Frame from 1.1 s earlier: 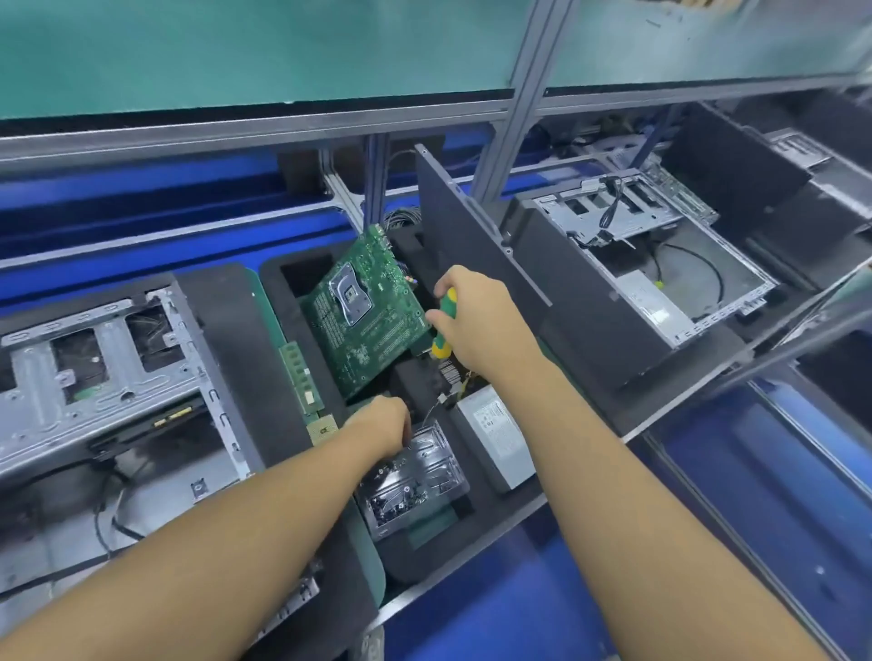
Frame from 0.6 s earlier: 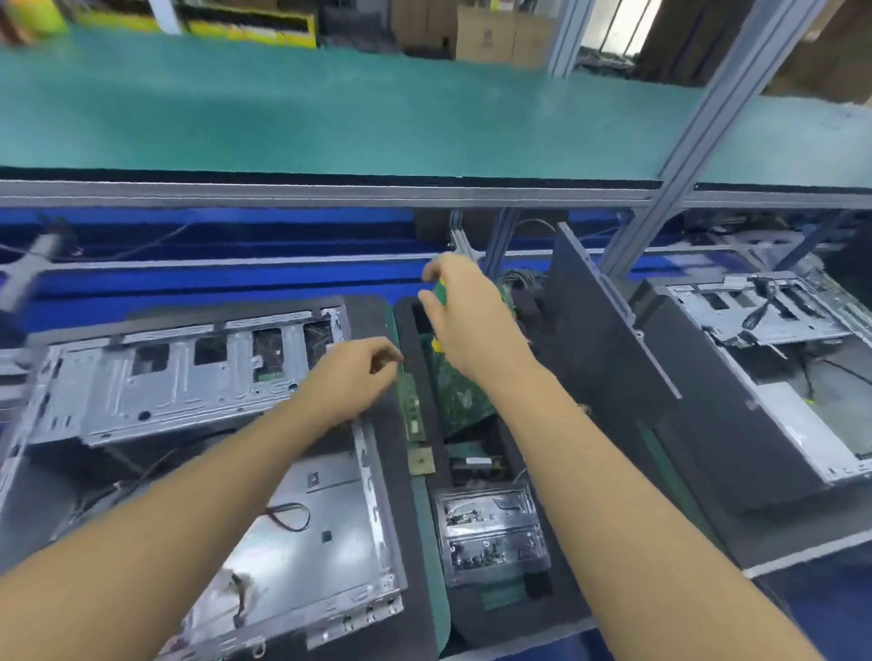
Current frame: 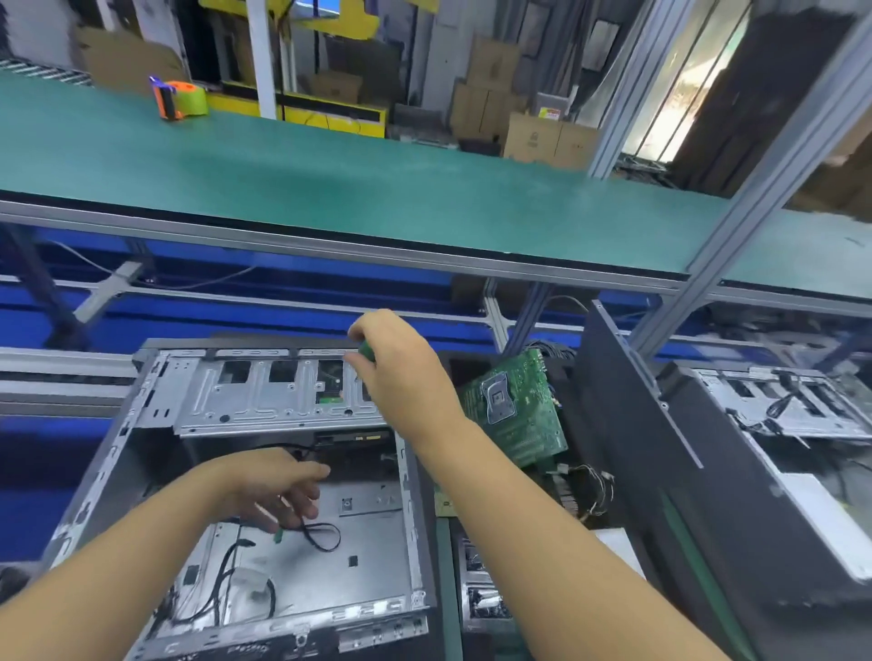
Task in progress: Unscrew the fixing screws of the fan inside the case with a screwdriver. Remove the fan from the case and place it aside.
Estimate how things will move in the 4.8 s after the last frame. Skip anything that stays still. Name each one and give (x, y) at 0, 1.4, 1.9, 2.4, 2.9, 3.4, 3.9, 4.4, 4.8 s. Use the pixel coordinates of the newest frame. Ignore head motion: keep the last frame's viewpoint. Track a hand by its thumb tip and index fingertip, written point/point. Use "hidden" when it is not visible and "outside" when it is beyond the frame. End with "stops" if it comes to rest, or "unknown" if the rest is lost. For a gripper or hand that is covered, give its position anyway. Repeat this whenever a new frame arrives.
green and yellow screwdriver: (365, 352) (399, 406) (426, 422) (460, 392) (634, 428) (668, 632) outside outside (613, 549)
hard drive with green circuit board: (349, 440) (339, 480) (306, 467) (396, 401) (583, 421) (614, 490) (633, 584) stops
left hand: (328, 471)/(310, 499) (338, 477)/(339, 471) (278, 465)/(284, 442) (409, 365)/(393, 367) (559, 405)/(557, 402) (619, 523)/(622, 515) (645, 607)/(598, 583) (619, 592)/(576, 550) (527, 475)/(527, 466)
right hand: (354, 352)/(358, 341) (418, 392)/(434, 383) (426, 370)/(425, 355) (410, 407)/(426, 376) (573, 437)/(628, 410) (639, 524)/(637, 535) (657, 622)/(664, 633) (654, 639)/(673, 660) (579, 490)/(572, 482)

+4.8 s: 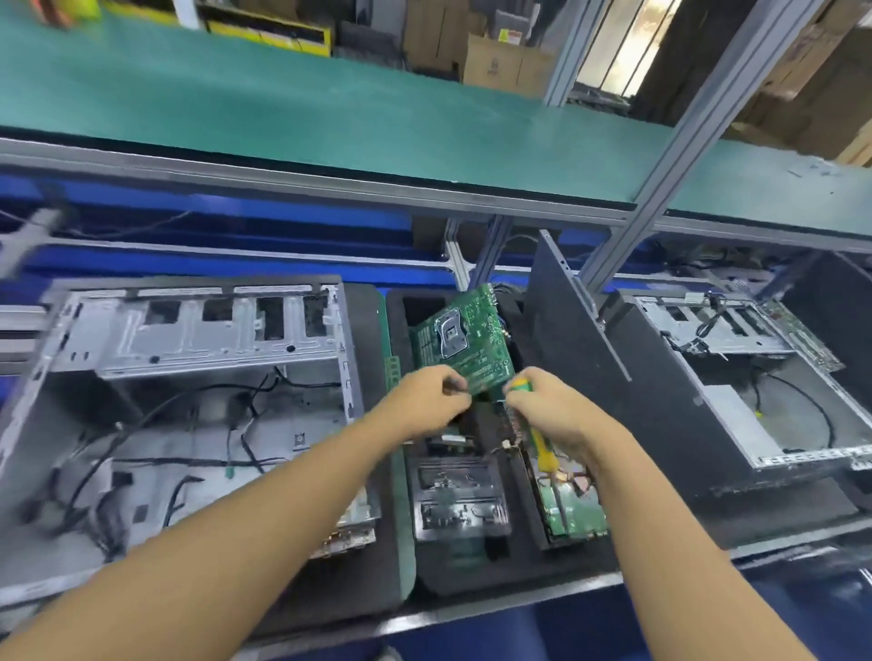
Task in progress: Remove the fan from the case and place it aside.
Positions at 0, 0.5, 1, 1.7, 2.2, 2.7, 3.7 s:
green and yellow screwdriver: (544, 454) (353, 363) (357, 383) (380, 410) (367, 461) (375, 465) hidden
open metal computer case: (191, 429) (225, 426) (214, 421) (178, 424) (195, 424) (202, 430) (225, 434)
left hand: (467, 395)/(468, 387) (42, 395)/outside (32, 384)/(29, 380) (263, 412)/(275, 390) (317, 552)/(336, 513) (331, 539)/(346, 501) outside
right hand: (514, 405)/(509, 399) (320, 382)/(360, 361) (328, 390)/(360, 394) (378, 432)/(379, 411) (365, 478)/(370, 483) (373, 485)/(377, 474) (351, 587)/(348, 589)

